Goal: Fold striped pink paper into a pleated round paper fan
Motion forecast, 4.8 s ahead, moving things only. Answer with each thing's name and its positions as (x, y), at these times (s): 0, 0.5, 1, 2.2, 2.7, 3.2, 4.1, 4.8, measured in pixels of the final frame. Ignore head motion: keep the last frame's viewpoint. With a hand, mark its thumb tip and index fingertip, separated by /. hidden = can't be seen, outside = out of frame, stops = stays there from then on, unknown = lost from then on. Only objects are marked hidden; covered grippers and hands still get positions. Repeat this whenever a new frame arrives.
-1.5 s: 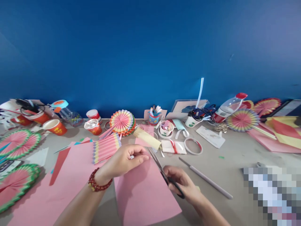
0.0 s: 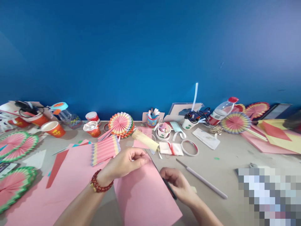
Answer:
pink paper with yellow and lavender stripes: (146, 195) (147, 195) (145, 194) (110, 156) (79, 147) (76, 156) (128, 185) (145, 197)
black-handled scissors: (162, 178) (163, 178) (162, 171) (211, 175) (219, 182) (215, 180) stops
small yellow paper strip: (194, 189) (194, 189) (194, 189) (194, 189) (194, 189) (172, 179) hidden (171, 155)
left hand: (147, 160)/(147, 164) (146, 160)/(146, 164) (147, 159)/(146, 164) (77, 139)/(77, 137) (49, 160)/(39, 159) (42, 180)/(32, 183) (119, 225)/outside outside
right hand: (163, 183)/(165, 186) (163, 181)/(165, 186) (162, 176)/(167, 182) (216, 179)/(221, 182) (227, 189)/(231, 188) (179, 182)/(172, 177) (170, 189)/(170, 167) outside

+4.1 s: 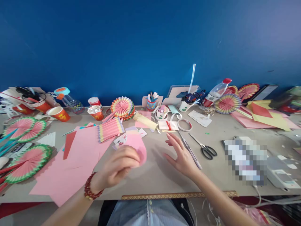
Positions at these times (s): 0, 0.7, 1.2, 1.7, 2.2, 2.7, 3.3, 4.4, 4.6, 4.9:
pink paper with yellow and lavender stripes: (135, 144) (147, 160) (148, 160) (148, 159) (148, 154) (147, 153) stops
left hand: (130, 168)/(140, 168) (133, 185)/(139, 185) (128, 185)/(136, 184) (128, 183)/(135, 184) (135, 178)/(137, 180) (133, 176)/(137, 177) (132, 176)/(134, 179) stops
right hand: (167, 153)/(168, 136) (168, 181)/(161, 181) (171, 178)/(165, 177) (171, 178)/(165, 179) (168, 178)/(165, 178) (167, 175)/(164, 177) (165, 172)/(164, 174) (163, 168)/(164, 171) stops

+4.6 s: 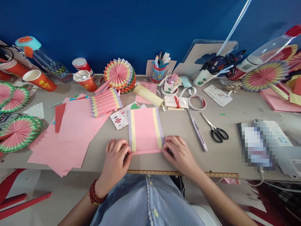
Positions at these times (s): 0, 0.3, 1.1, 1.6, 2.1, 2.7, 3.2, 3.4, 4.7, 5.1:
left hand: (130, 152)/(130, 156) (130, 152)/(129, 155) (130, 152)/(129, 155) (130, 152)/(129, 155) (129, 152)/(132, 149) (129, 153)/(133, 151) (126, 156)/(142, 149) (129, 153)/(138, 151) (125, 159)/(147, 152) (126, 167)/(134, 153)

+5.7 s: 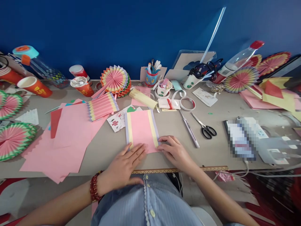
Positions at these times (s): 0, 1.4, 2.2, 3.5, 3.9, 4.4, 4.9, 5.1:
pink paper with yellow and lavender stripes: (142, 131) (141, 133) (151, 128) (145, 132) (142, 134) (144, 133) stops
left hand: (145, 185)/(149, 152) (128, 166)/(131, 153) (134, 155)/(141, 148) (127, 154)/(135, 152) (129, 155)/(132, 155) (129, 153)/(130, 155) (129, 147)/(127, 151) (129, 146)/(127, 150)
right hand: (166, 147)/(157, 150) (155, 158)/(151, 149) (144, 160)/(138, 158) (163, 152)/(158, 152) (161, 153)/(156, 153) (158, 152)/(156, 153) (157, 147)/(158, 149) (157, 145)/(160, 148)

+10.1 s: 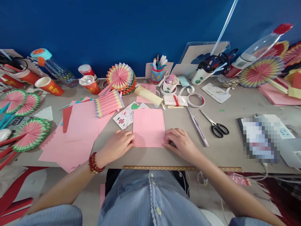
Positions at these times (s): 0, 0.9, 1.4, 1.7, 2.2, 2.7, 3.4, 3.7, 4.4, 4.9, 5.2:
pink paper with yellow and lavender stripes: (149, 128) (149, 127) (149, 128) (149, 127) (149, 128) (148, 127) (142, 119) (143, 117) (148, 129) stops
left hand: (134, 143)/(131, 144) (130, 145)/(148, 145) (130, 158)/(139, 144) (148, 181)/(154, 146) (141, 177)/(147, 146) (134, 167)/(138, 146) (134, 143)/(138, 131) (141, 135)/(150, 125) (133, 146)/(135, 148) (135, 146)/(134, 149) (134, 142)/(134, 146)
right hand: (164, 143)/(168, 144) (166, 144)/(154, 145) (168, 146)/(156, 145) (167, 147)/(155, 145) (177, 151)/(165, 146) (157, 151)/(155, 146) (150, 154)/(144, 148) (158, 147)/(149, 146) (163, 145)/(161, 147) (162, 145)/(161, 146) (162, 142)/(162, 144)

